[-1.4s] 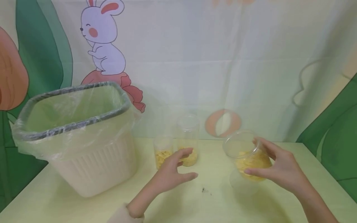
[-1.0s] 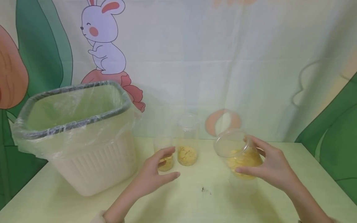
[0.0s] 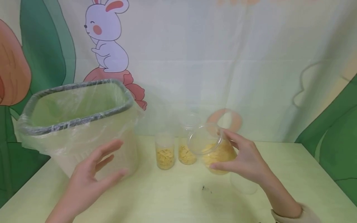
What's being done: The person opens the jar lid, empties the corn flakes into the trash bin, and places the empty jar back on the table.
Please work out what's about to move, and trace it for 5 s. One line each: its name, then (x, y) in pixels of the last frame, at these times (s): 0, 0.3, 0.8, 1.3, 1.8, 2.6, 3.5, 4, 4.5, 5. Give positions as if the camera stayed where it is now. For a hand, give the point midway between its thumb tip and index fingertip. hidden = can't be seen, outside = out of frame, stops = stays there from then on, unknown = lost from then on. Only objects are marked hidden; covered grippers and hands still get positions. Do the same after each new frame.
wide clear plastic jar: (212, 149) (207, 149) (201, 149) (200, 148) (200, 150) (199, 149) (179, 129) (168, 120) (153, 110) (141, 99)
left hand: (130, 152) (114, 147) (72, 136) (45, 125) (39, 119) (42, 119) (42, 121) (40, 120) (42, 120) (44, 120)
right hand: (211, 145) (207, 143) (201, 144) (200, 144) (202, 145) (197, 145) (179, 129) (169, 119) (157, 109) (146, 99)

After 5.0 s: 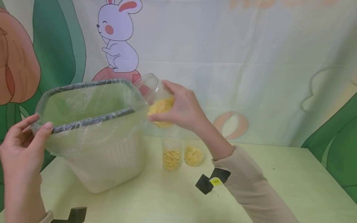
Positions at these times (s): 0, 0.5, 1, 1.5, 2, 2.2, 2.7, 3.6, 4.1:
wide clear plastic jar: (152, 100) (148, 91) (143, 84) (138, 80) (135, 78) (131, 78) (119, 85) (109, 93) (108, 91)
right hand: (158, 100) (154, 91) (150, 85) (145, 81) (142, 81) (140, 81) (131, 79) (113, 83) (109, 83)

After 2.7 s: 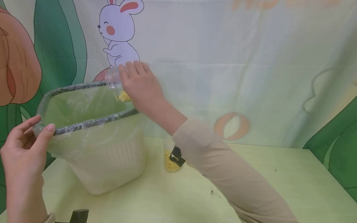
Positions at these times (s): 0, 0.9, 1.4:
wide clear plastic jar: (120, 85) (111, 94) (110, 92)
right hand: (133, 80) (115, 83) (111, 84)

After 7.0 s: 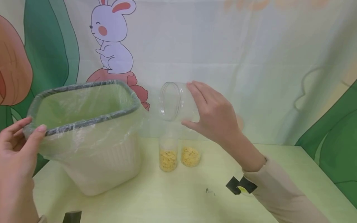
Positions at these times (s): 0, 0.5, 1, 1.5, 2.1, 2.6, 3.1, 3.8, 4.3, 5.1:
wide clear plastic jar: (181, 103) (199, 114) (217, 126) (230, 132) (240, 136) (244, 138) (247, 143) (248, 150) (248, 153) (246, 155)
right hand: (185, 104) (202, 116) (216, 127) (225, 132) (237, 139) (241, 138) (244, 140) (246, 143) (247, 146) (245, 149)

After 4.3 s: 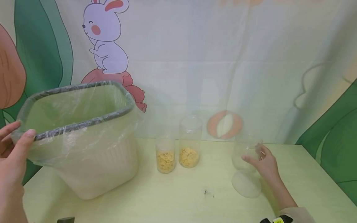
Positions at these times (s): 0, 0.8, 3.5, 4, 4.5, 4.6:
right hand: (246, 146) (244, 149) (241, 139) (229, 144) (219, 147) (217, 148)

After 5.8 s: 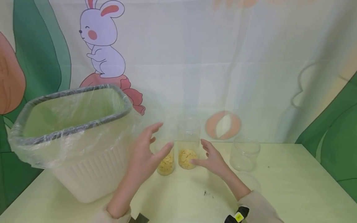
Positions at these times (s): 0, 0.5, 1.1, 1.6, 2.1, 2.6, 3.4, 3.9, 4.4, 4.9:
tall clear lidded jar of corn flakes: (189, 143) (189, 143) (188, 143) (189, 143) (190, 143) (193, 146) (198, 156) (200, 158) (200, 158) (199, 160)
left hand: (169, 131) (179, 127) (186, 123) (186, 122) (186, 120) (185, 123) (185, 138) (186, 142) (184, 143) (181, 148)
right hand: (195, 146) (192, 145) (189, 143) (189, 142) (191, 142) (194, 146) (200, 156) (205, 157) (205, 158) (204, 161)

